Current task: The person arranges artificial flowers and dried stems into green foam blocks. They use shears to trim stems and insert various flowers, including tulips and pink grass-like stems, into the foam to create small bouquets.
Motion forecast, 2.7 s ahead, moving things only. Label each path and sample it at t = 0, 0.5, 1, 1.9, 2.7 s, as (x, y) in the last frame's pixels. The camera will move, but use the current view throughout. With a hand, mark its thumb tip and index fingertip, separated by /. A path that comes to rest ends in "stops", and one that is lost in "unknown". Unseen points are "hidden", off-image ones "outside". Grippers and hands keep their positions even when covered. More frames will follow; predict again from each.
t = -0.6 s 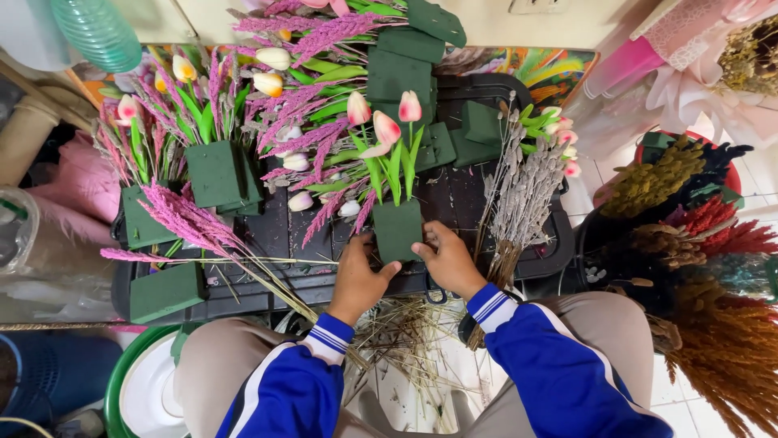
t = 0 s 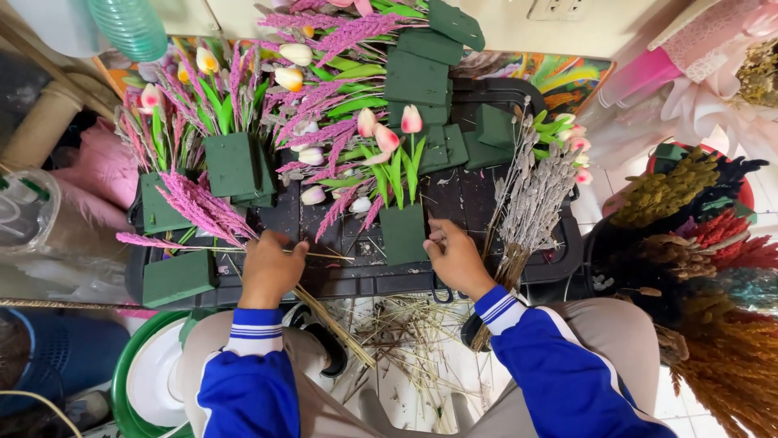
bunch of pink dried grass stems: (265, 253) (263, 253) (264, 258) (354, 250) (363, 258)
left hand: (303, 245)/(284, 245) (283, 249)/(276, 254) (265, 255)/(241, 256) (366, 281)/(353, 255) (376, 270)/(360, 241)
right hand: (428, 242)/(431, 223) (424, 243)/(427, 222) (429, 246)/(430, 227) (387, 294)/(390, 294) (388, 287)/(380, 289)

